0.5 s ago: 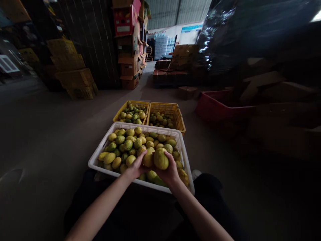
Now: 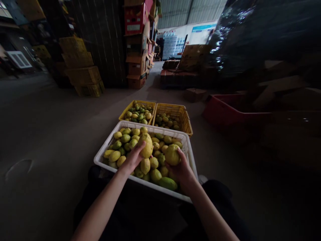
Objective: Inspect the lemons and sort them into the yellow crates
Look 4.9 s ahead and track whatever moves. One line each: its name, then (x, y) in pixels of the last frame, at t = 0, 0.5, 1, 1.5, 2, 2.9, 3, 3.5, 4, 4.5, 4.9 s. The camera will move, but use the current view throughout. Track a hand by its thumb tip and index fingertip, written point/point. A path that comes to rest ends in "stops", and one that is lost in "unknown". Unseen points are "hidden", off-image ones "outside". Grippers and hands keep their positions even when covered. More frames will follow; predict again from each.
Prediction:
yellow speckled lemon: (146, 145) (155, 148) (155, 152) (151, 156) (148, 154) (151, 145) (148, 141) (152, 147) (150, 152) (149, 149) (144, 150)
large yellow-green lemon: (173, 155) (173, 150) (171, 153) (166, 158) (162, 158) (156, 165) (162, 160) (167, 151) (164, 158) (167, 156) (168, 158)
left hand: (145, 141)/(148, 142) (161, 158)/(157, 141) (157, 150)/(157, 145) (148, 148)/(156, 155) (144, 145)/(151, 147) (155, 145)/(152, 140) (155, 145)/(148, 136) (158, 159)/(154, 140) (146, 143)/(151, 146) (144, 141)/(153, 141) (141, 141)/(147, 143)
right hand: (175, 150)/(170, 149) (174, 156)/(179, 143) (170, 156)/(175, 145) (168, 148)/(162, 157) (165, 150)/(162, 149) (150, 169)/(154, 156) (155, 164)/(163, 152) (161, 154)/(171, 145) (166, 148)/(161, 149) (170, 147)/(165, 148) (170, 151)/(164, 151)

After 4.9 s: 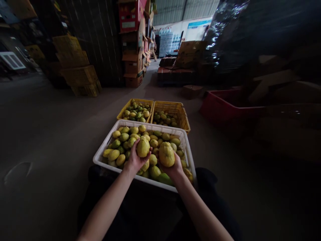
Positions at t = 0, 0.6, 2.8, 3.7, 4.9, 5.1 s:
large yellow-green lemon: (167, 154) (177, 160) hidden hidden hidden hidden
large bumpy yellow lemon: hidden hidden hidden hidden (167, 150) (182, 147)
right hand: (168, 147)/(162, 148) (177, 153)/(175, 151) (165, 170)/(168, 164) (165, 169)/(163, 164) (167, 150)/(165, 145) (188, 141)/(181, 141)

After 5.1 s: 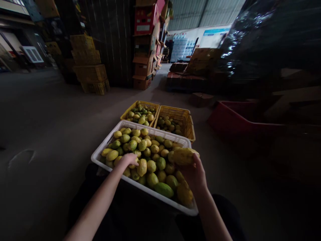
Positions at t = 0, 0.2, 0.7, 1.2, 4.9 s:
large bumpy yellow lemon: (184, 157) (190, 158) (202, 167) (197, 163) (154, 154)
right hand: (191, 152)/(184, 151) (197, 153)/(189, 153) (213, 155)/(201, 156) (206, 154)/(195, 153) (153, 153)/(151, 150)

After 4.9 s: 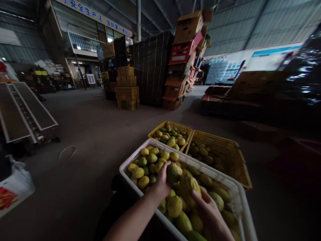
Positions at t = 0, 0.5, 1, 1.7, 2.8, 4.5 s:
large bumpy yellow lemon: (190, 189) (190, 186) (198, 187) (196, 190) (202, 201) hidden
round green-yellow lemon: hidden (166, 173) (177, 175) (172, 175) (167, 179) (164, 179)
right hand: (190, 187)/(185, 183) (185, 190)/(190, 179) (195, 190)/(196, 181) (204, 185)/(191, 183) (204, 188)/(200, 188) unknown

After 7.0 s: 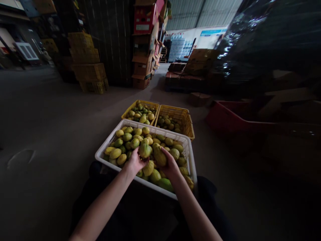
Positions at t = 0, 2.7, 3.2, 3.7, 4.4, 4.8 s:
long green lemon: (166, 185) hidden hidden (178, 162) (200, 154) (187, 153)
left hand: (140, 147)/(145, 146) (141, 160)/(139, 160) (137, 159)/(135, 158) (135, 154)/(134, 151) (137, 149)/(138, 140) (142, 134)/(152, 144)
right hand: (162, 151)/(160, 147) (164, 181)/(165, 169) (155, 181)/(157, 182) (174, 151)/(170, 153) (199, 150)/(195, 149) (186, 149)/(185, 148)

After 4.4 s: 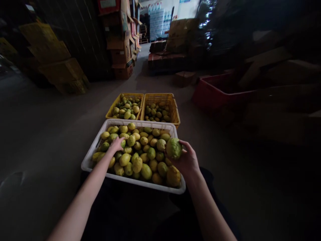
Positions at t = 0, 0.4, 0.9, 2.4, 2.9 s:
long green lemon: (174, 149) (160, 151) (152, 146) (149, 144) (151, 147)
pale rough yellow lemon: hidden (124, 144) (125, 140) (133, 143) (133, 144)
left hand: (124, 149)/(125, 139) (119, 137)/(132, 144) (118, 134)/(130, 139) (134, 154)/(133, 134) (129, 141)/(135, 138)
right hand: (177, 141)/(173, 141) (163, 143)/(163, 143) (155, 142)/(152, 141) (146, 155)/(153, 140) (155, 143)/(149, 142)

